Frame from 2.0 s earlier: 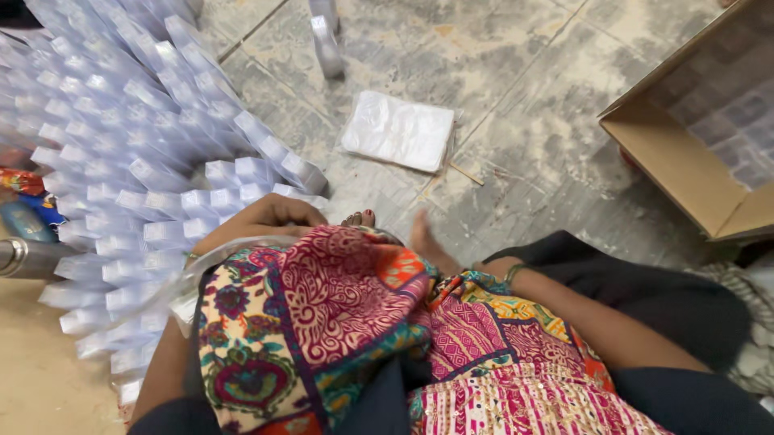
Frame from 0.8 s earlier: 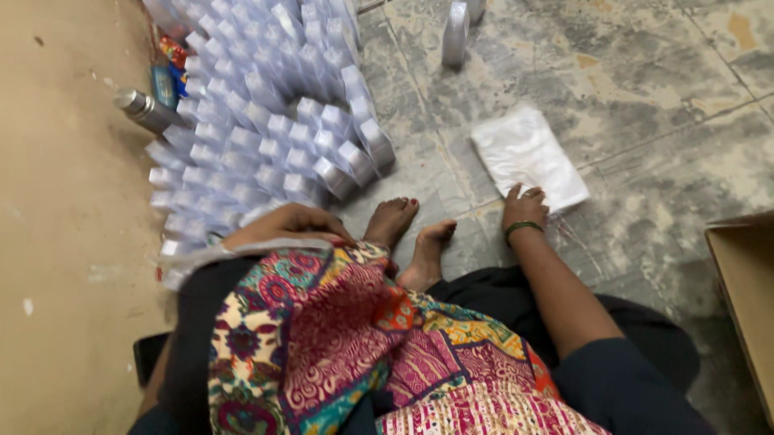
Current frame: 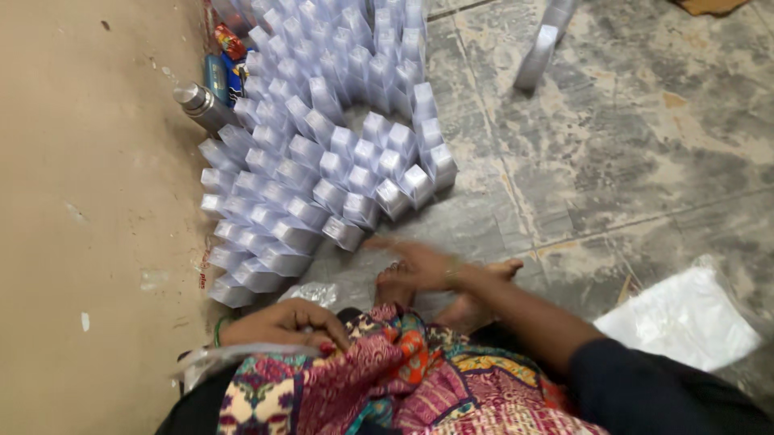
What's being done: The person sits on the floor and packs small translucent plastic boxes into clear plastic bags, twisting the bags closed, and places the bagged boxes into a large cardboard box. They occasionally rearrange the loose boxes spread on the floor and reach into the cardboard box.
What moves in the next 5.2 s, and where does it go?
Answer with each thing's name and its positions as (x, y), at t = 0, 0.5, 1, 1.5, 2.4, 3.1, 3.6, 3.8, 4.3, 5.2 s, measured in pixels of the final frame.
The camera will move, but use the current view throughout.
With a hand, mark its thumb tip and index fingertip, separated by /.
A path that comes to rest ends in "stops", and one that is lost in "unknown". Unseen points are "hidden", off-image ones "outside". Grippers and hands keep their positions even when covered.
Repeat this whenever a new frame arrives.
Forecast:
clear plastic bag: (236, 359) (217, 373) (227, 372) (215, 381) (284, 272) stops
row of translucent plastic boxes: (248, 280) (248, 280) (248, 280) (248, 280) (248, 280) (259, 268) (269, 263) (294, 253) (416, 176) (437, 157)
stack of translucent plastic boxes: hidden hidden hidden (309, 190) (309, 190) (309, 190) (309, 190) (309, 190) (309, 190) (314, 171)
cluster of translucent plastic boxes: (405, 187) (405, 187) (439, 174) (544, 165) stops
left hand: (323, 344)/(343, 349) (307, 337)/(325, 339) (321, 340)/(341, 337) (310, 340)/(328, 334) (228, 315)/(207, 300) (253, 307)/(242, 282) (283, 288)/(272, 280) (306, 285)/(299, 275) (408, 214)/(399, 192) (261, 262)/(245, 246)
right hand: (388, 282)/(376, 247) (328, 269)/(314, 242) (370, 219)/(383, 181) (396, 199)/(426, 169) (247, 345)/(222, 323) (316, 327)/(289, 310) (343, 286)/(313, 259) (345, 265)/(308, 248) (446, 199)/(412, 185) (328, 197)/(310, 165)

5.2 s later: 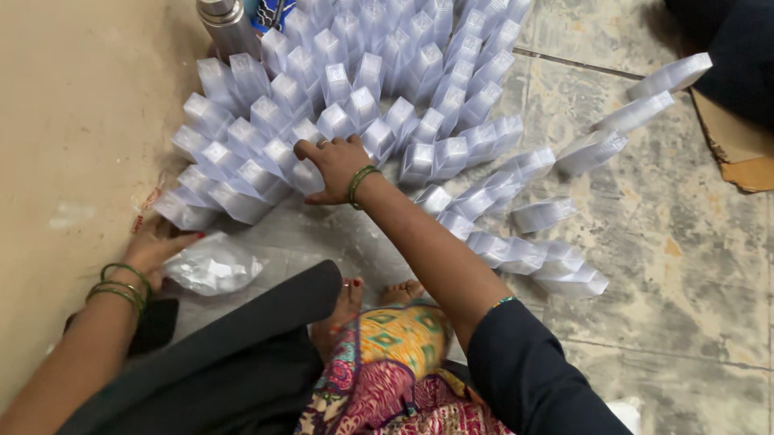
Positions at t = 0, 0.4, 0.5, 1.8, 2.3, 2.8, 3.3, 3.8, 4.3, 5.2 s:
stack of translucent plastic boxes: (308, 176) (330, 179) (335, 182) hidden hidden hidden hidden hidden hidden hidden
pair of translucent plastic box stacks: hidden hidden hidden (286, 177) (286, 185) (316, 176) (409, 209) (424, 209) stops
left hand: (201, 235)/(188, 205) (216, 244)/(202, 210) (222, 246)/(205, 216) (276, 256)/(264, 223) (296, 224)/(274, 175) (324, 215)/(303, 162) (402, 239)/(392, 178) (397, 240)/(391, 185) (392, 239)/(393, 187) (393, 249)/(390, 188)
right hand: (310, 201)/(305, 154) (337, 206)/(322, 170) (346, 207)/(333, 176) (422, 163)/(421, 111) (342, 137)/(346, 109) (387, 160)/(385, 119) (481, 208)/(494, 178) (493, 204)/(513, 172) (490, 233)/(503, 211) (511, 241)/(522, 219)

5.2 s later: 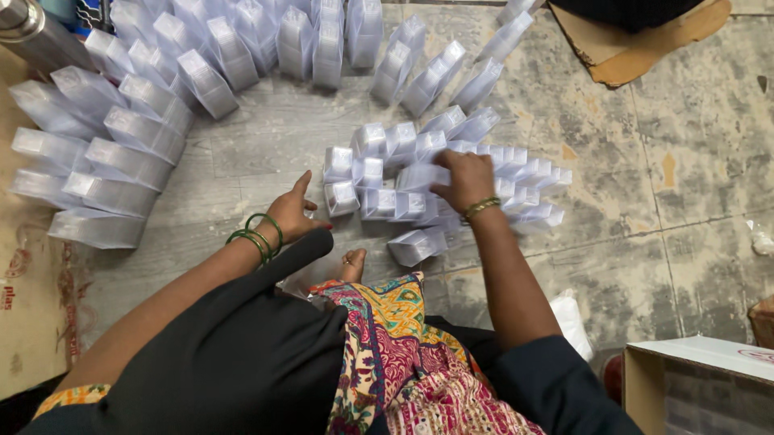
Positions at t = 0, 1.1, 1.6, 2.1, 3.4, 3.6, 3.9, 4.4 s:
clear plastic bag: (308, 278) hidden hidden hidden (347, 283) (353, 262) (349, 251) (356, 257)
pair of translucent plastic box stacks: (340, 181) (347, 178) (410, 185) (415, 184) hidden hidden hidden hidden
left hand: (327, 230)/(305, 171) (332, 172)/(356, 133) (395, 186)/(407, 144) (345, 180)/(348, 146) (354, 283)/(358, 261) (366, 264)/(370, 247) (372, 263)/(375, 250) (386, 270)/(388, 260)
right hand: (432, 188)/(436, 164) (318, 219)/(314, 195) (380, 202)/(380, 183) (373, 284)/(360, 265) (422, 252)/(494, 240) (432, 246)/(505, 238) (443, 256)/(507, 232) (437, 232)/(475, 245)

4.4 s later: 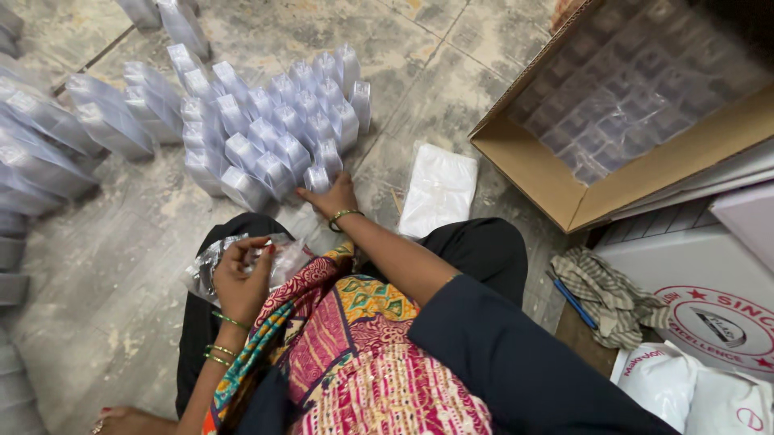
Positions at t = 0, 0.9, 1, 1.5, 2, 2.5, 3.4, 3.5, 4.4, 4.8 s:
clear plastic bag: (242, 266) (265, 206) (289, 198) (346, 240) (368, 240) (367, 234) (361, 224) (362, 229) (360, 228) (363, 242)
stack of translucent plastic boxes: (317, 180) (363, 173) (363, 173) (363, 173) (363, 173) (363, 173) (363, 215) (365, 219) (365, 208) (365, 212)
stack of translucent plastic boxes: (329, 157) (329, 157) (329, 157) (329, 157) (329, 157) (329, 157) (329, 157) (329, 157) (345, 162) (368, 170)
left hand: (268, 252)/(263, 244) (252, 176)/(241, 161) (283, 158)/(273, 142) (313, 203)/(317, 200) (349, 209)/(359, 220) (340, 197)/(351, 199) (345, 212)/(339, 206) (343, 213)/(342, 201) (370, 228)/(351, 200) (364, 236)/(354, 207)
right hand: (297, 192)/(339, 173) (372, 180)/(378, 168) (378, 169)/(375, 161) (360, 197)/(366, 205) (385, 200)/(380, 207) (392, 199)/(385, 197) (379, 207)/(378, 200) (380, 213)/(379, 199) (337, 173)/(343, 147) (357, 188)/(372, 158)

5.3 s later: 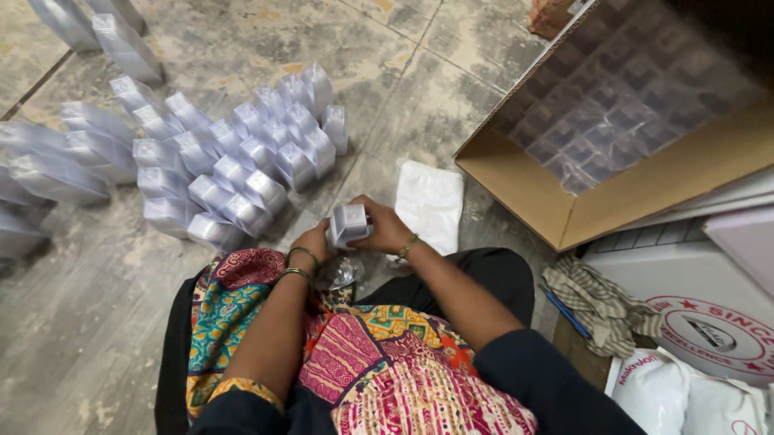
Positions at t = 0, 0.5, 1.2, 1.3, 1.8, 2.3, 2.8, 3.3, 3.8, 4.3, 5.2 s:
clear plastic bag: (342, 272) (316, 278) (353, 278) (355, 282) (357, 276) (354, 284) (343, 218) (343, 229) (347, 236) (452, 146) hidden
stack of translucent plastic boxes: (342, 238) (349, 242) (349, 242) (349, 242) (349, 242) (349, 242) (349, 242) (342, 238) (350, 247) (441, 182) hidden
stack of translucent plastic boxes: (350, 221) (347, 220) (347, 220) (347, 220) (347, 220) (347, 220) (347, 220) (349, 222) (348, 232) (475, 128) hidden
left hand: (347, 252)/(332, 222) (296, 237)/(306, 221) (340, 261)/(335, 243) (339, 260)/(339, 249) (331, 248)/(333, 264) (323, 247)/(332, 262) (323, 196)/(319, 204) (312, 199)/(304, 198) (360, 245)/(345, 216) (298, 295)/(280, 263) (285, 290)/(267, 267)
right hand: (352, 243)/(352, 206) (382, 247)/(374, 219) (368, 271)/(365, 245) (367, 258)/(361, 244) (367, 243)/(367, 248) (368, 266)/(362, 271) (361, 212)/(360, 211) (350, 236)/(351, 197) (332, 258)/(340, 233) (410, 201)/(435, 185) outside

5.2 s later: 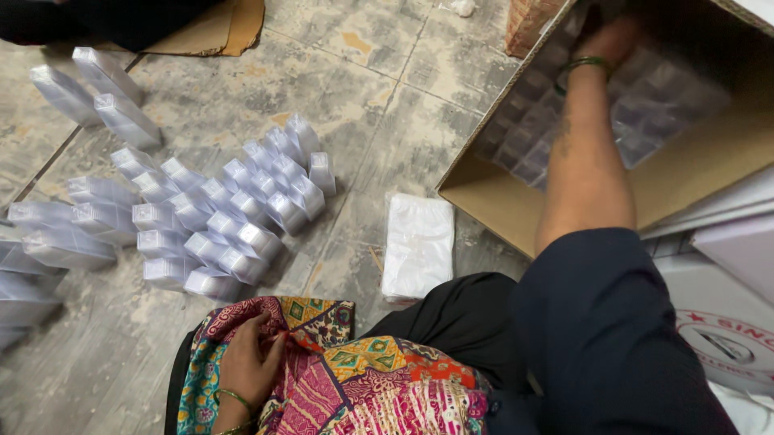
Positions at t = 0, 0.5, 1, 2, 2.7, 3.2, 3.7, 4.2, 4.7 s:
stack of white plastic bags: (418, 245) (418, 245) (406, 247) (387, 260) (388, 259) (389, 260) (388, 266) (363, 278) (369, 283)
left hand: (284, 336)/(265, 314) (282, 335)/(269, 317) (283, 339)/(272, 323) (285, 340)/(275, 326) (288, 339)/(279, 325) (287, 339)/(276, 326) (366, 316)/(356, 275) (392, 299)/(377, 263) (386, 304)/(366, 259)
right hand: (599, 1)/outside (453, 176)/(456, 173) (398, 251)/(426, 219) (383, 263)/(385, 258) (398, 253)/(403, 253) (398, 250)/(402, 251) (398, 270)/(401, 269) (385, 270)/(387, 268) (418, 249)/(423, 252)

